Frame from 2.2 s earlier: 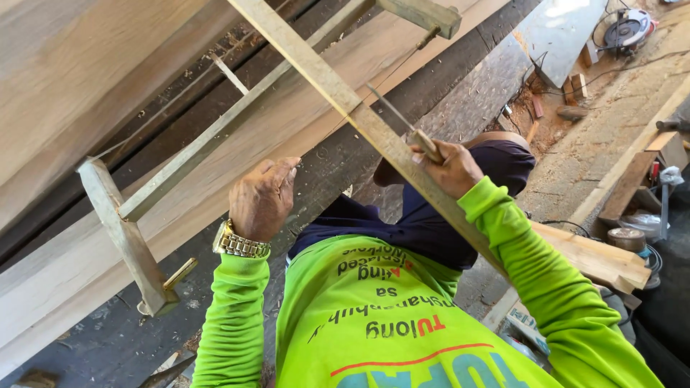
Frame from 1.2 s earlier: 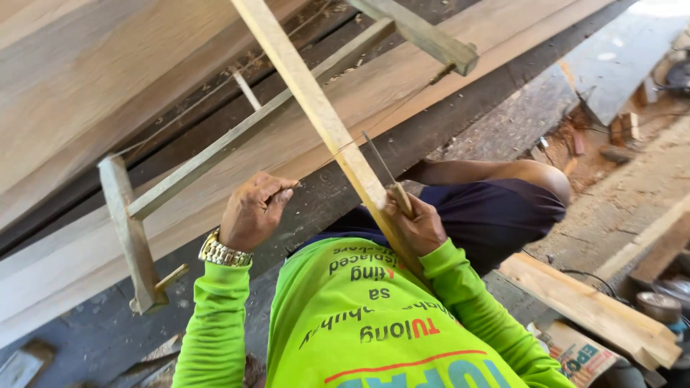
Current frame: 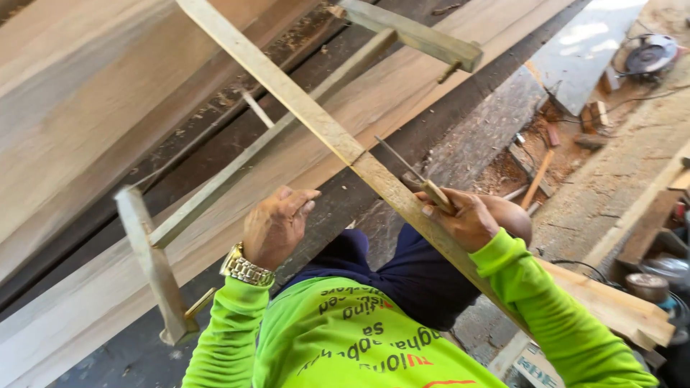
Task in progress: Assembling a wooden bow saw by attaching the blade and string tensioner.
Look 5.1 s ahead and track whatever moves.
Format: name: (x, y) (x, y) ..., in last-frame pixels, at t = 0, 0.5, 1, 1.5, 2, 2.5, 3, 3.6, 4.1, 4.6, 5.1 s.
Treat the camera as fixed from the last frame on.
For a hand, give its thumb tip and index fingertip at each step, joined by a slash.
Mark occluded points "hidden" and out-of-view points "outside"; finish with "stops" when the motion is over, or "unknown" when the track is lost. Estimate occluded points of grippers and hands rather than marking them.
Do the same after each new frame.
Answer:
left hand: (310, 205)/(316, 195) (308, 214)/(303, 203) (177, 254)/(147, 225) (168, 257)/(144, 227) (199, 224)/(186, 199) (205, 211)/(190, 188) (246, 244)/(248, 231) (258, 205)/(266, 198) (261, 197)/(265, 199) (270, 207)/(273, 213) (274, 220)/(275, 224)
right hand: (425, 208)/(420, 196) (419, 214)/(413, 192) (421, 216)/(413, 199) (407, 224)/(400, 212) (466, 177)/(457, 166) (469, 163)/(474, 144) (483, 171)/(509, 127) (427, 227)/(414, 211) (351, 282)/(335, 255) (337, 281)/(325, 258) (336, 286)/(331, 261)

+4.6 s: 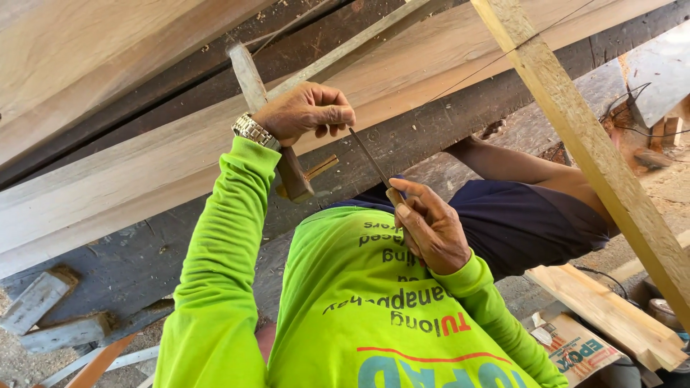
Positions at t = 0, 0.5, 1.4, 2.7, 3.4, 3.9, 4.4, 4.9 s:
left hand: (350, 115)/(349, 124) (351, 130)/(347, 136) (341, 112)/(337, 118) (342, 127)/(338, 130) (322, 97)/(319, 100) (341, 131)/(339, 133) (318, 92)/(315, 96) (340, 128)/(336, 132)
right hand: (404, 209)/(393, 184) (400, 214)/(398, 189) (385, 197)/(383, 179) (403, 221)/(393, 197) (375, 187)/(368, 164) (401, 221)/(393, 197) (373, 182)/(366, 160) (396, 215)/(389, 192)

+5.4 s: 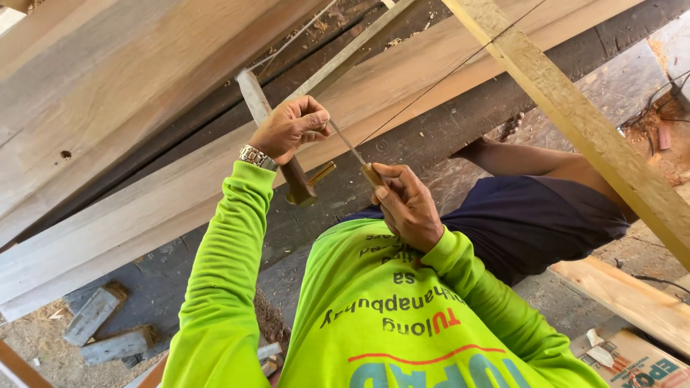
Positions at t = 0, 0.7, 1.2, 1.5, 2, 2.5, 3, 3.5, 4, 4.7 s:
left hand: (325, 114)/(323, 116) (331, 125)/(330, 126) (342, 139)/(340, 143) (325, 116)/(323, 118) (344, 140)/(341, 144) (318, 108)/(316, 110) (341, 138)/(338, 141) (331, 121)/(329, 123) (321, 110)/(319, 113) (329, 121)/(327, 123)
right hand: (380, 190)/(373, 171) (386, 199)/(379, 180) (397, 211)/(391, 191) (374, 185)/(370, 168) (401, 216)/(395, 196) (371, 180)/(367, 162) (397, 210)/(391, 190) (387, 197)/(381, 178) (376, 182)/(371, 165) (384, 192)/(379, 174)

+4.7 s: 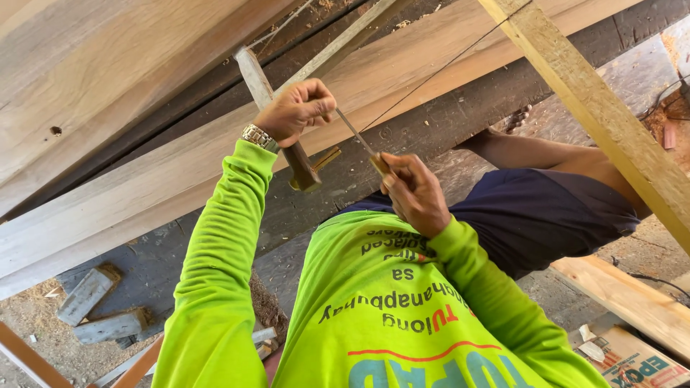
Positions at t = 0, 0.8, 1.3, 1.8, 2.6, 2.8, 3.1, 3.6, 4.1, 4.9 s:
left hand: (332, 104)/(330, 107) (326, 94)/(323, 98) (350, 127)/(346, 131) (318, 86)/(315, 88) (315, 86)/(314, 88) (316, 86)/(315, 87) (331, 91)/(328, 91) (334, 99)/(337, 103) (303, 96)/(299, 118) (316, 100)/(312, 107)
right hand: (388, 181)/(383, 162) (382, 172)/(378, 153) (406, 203)/(400, 184) (376, 166)/(372, 147) (374, 165)/(362, 136) (370, 167)/(360, 140) (384, 185)/(378, 161) (406, 209)/(399, 189) (420, 201)/(401, 187) (399, 197)/(391, 177)

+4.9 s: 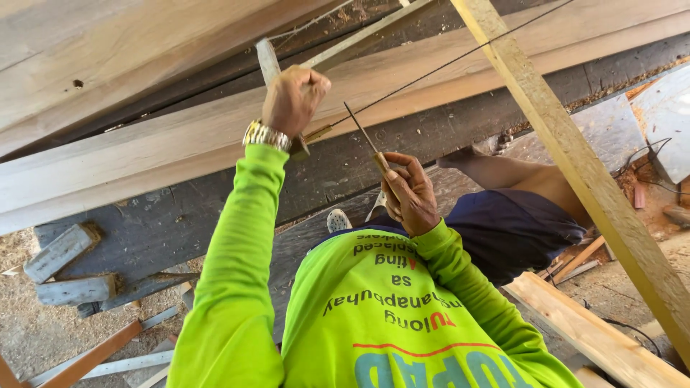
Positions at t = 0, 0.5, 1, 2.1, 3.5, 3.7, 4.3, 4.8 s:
left hand: (328, 82)/(322, 90) (333, 128)/(329, 132) (323, 110)/(330, 108) (332, 73)/(336, 86) (353, 111)/(351, 115) (350, 111)/(349, 115) (331, 78)/(327, 83) (351, 115)/(349, 118)
right hand: (391, 174)/(385, 157) (392, 174)/(386, 164) (394, 167)/(391, 151) (393, 172)/(389, 156) (388, 184)/(383, 168) (386, 183)/(382, 168) (362, 145)/(361, 132) (385, 183)/(382, 166)

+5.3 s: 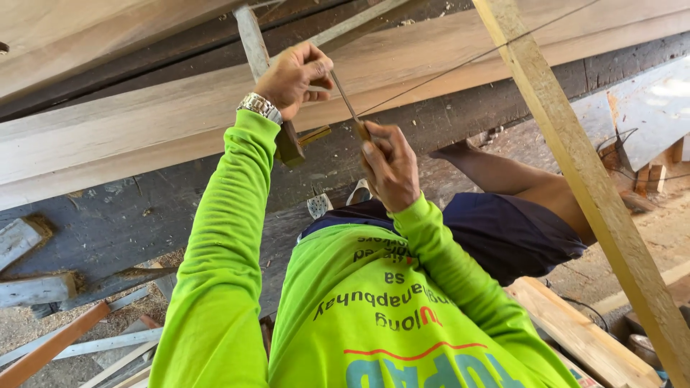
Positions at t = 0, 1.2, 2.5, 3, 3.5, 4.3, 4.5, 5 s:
left hand: (328, 57)/(325, 63) (350, 102)/(346, 105) (337, 65)/(332, 68) (339, 69)/(333, 74) (350, 100)/(347, 101) (347, 89)/(344, 91) (350, 100)/(348, 98) (334, 60)/(327, 66)
right hand: (367, 144)/(365, 128) (387, 184)/(385, 165) (378, 159)/(375, 142) (372, 149)/(370, 133) (389, 184)/(386, 165) (386, 176)/(382, 157) (388, 183)/(384, 162) (369, 148)/(365, 128)

